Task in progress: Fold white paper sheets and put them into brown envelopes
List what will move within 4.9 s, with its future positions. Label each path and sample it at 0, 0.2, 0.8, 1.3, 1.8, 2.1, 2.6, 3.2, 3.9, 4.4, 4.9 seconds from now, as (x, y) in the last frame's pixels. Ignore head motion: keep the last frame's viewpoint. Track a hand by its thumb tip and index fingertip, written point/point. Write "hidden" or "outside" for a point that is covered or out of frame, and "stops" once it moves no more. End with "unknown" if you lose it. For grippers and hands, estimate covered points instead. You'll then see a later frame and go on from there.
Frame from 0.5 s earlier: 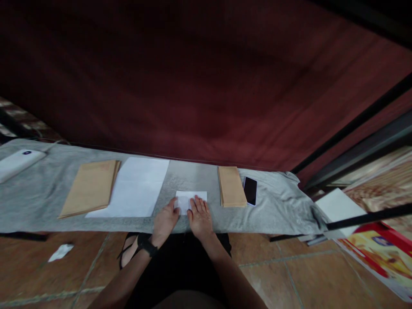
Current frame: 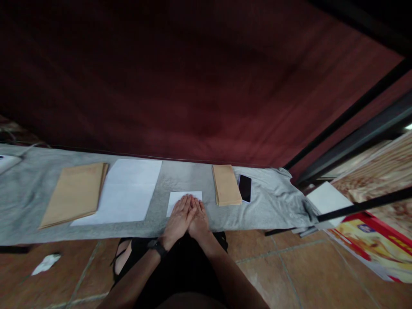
left hand: (194, 209)/(192, 198) (191, 211)/(189, 198) (178, 214)/(177, 199) (173, 214)/(171, 200) (185, 214)/(185, 200) (181, 215)/(184, 201) (185, 213)/(183, 200) (189, 207)/(183, 194) (183, 213)/(181, 199) (179, 212)/(179, 199) (179, 223)/(180, 207)
right hand: (185, 214)/(186, 200) (188, 212)/(189, 199) (185, 211)/(187, 199) (193, 217)/(197, 202) (196, 215)/(197, 203) (180, 208)/(182, 197) (193, 206)/(196, 194) (194, 207)/(198, 194) (193, 207)/(199, 194) (184, 222)/(187, 207) (195, 220)/(197, 206)

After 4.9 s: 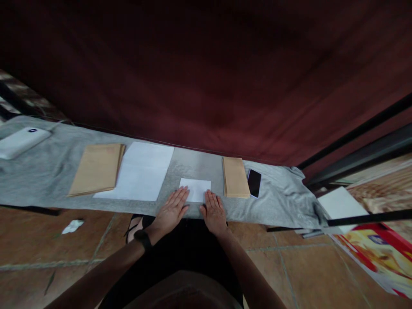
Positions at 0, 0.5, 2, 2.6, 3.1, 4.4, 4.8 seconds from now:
left hand: (187, 208)/(189, 193) (189, 214)/(191, 200) (194, 195)/(191, 182) (192, 201)/(196, 188) (193, 197)/(190, 183) (186, 213)/(190, 199) (186, 215)/(188, 202)
right hand: (202, 207)/(205, 194) (188, 203)/(189, 191) (196, 206)/(199, 193) (196, 198)/(198, 187) (202, 194)/(206, 184) (198, 200)/(204, 188) (182, 201)/(182, 190)

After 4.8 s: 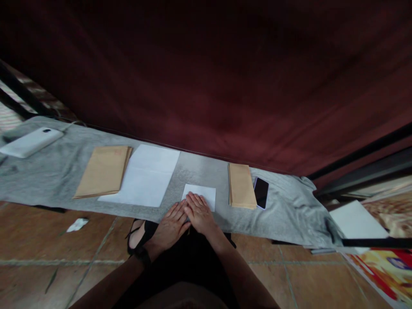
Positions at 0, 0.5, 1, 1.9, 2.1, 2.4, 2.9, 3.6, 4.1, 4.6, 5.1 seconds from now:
left hand: (189, 224)/(192, 209) (190, 222)/(192, 209) (191, 222)/(192, 207) (197, 203)/(196, 189) (197, 204)/(194, 189) (197, 204)/(194, 189) (197, 204)/(194, 189) (197, 203)/(194, 189) (197, 203)/(194, 189) (187, 193)/(185, 187) (188, 194)/(188, 196)
right hand: (186, 209)/(186, 197) (188, 199)/(190, 187) (201, 214)/(208, 200) (205, 215)/(210, 201) (205, 216)/(211, 201) (207, 212)/(213, 199) (200, 203)/(204, 191) (213, 203)/(216, 194) (213, 199)/(213, 197) (213, 199)/(211, 202) (193, 211)/(196, 197)

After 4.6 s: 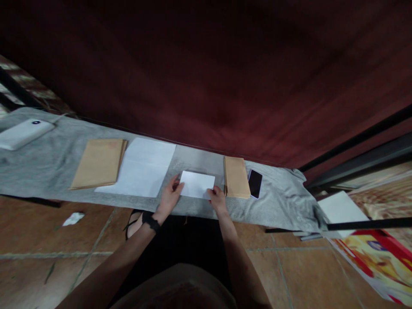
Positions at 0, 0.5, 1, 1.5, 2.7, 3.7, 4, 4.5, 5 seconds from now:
left hand: (183, 184)/(181, 178) (185, 185)/(185, 187) (182, 187)/(181, 182) (200, 195)/(201, 184) (185, 187)/(181, 181) (186, 188)/(181, 175) (182, 187)/(180, 175) (179, 188)/(183, 178) (202, 192)/(201, 182)
right hand: (209, 190)/(206, 193) (189, 200)/(192, 187) (196, 203)/(202, 190) (203, 200)/(204, 190) (199, 192)/(204, 181) (211, 186)/(211, 183) (210, 192)/(210, 185) (204, 190)/(204, 182) (201, 195)/(201, 183)

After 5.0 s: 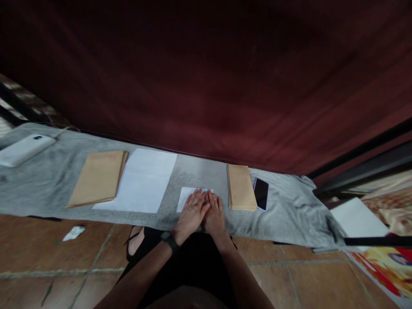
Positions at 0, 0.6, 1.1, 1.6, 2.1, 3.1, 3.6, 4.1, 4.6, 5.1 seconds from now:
left hand: (205, 205)/(204, 194) (194, 205)/(190, 191) (193, 205)/(192, 192) (200, 206)/(200, 193) (211, 203)/(215, 196) (201, 222)/(204, 207) (195, 220)/(196, 204) (197, 216)/(199, 201) (193, 197)/(198, 201) (186, 205)/(185, 198)
right hand: (204, 208)/(204, 195) (206, 204)/(210, 193) (201, 206)/(205, 194) (210, 209)/(210, 198) (215, 212)/(208, 205) (206, 205)/(205, 194) (212, 201)/(213, 198) (210, 203)/(206, 205) (212, 202)/(207, 199) (215, 203)/(214, 196)

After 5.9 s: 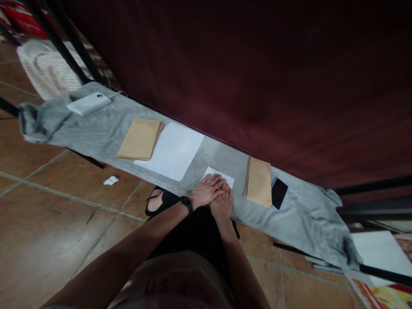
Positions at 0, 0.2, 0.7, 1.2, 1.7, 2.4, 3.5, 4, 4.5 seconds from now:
folded white paper: (218, 181) (218, 181) (219, 182) (217, 182) (226, 177) (219, 183) stops
left hand: (220, 191)/(224, 180) (221, 193)/(223, 180) (212, 183)/(212, 171) (207, 178)/(205, 166) (214, 170)/(210, 163) (209, 180)/(204, 161) (225, 189)/(226, 178) (216, 186)/(216, 174) (213, 185)/(213, 173)
right hand: (216, 194)/(219, 182) (216, 194)/(218, 182) (225, 193)/(231, 182) (226, 192)/(233, 183) (224, 188)/(225, 177) (233, 191)/(235, 185) (222, 193)/(225, 181) (225, 192)/(229, 182) (217, 188)/(222, 179)

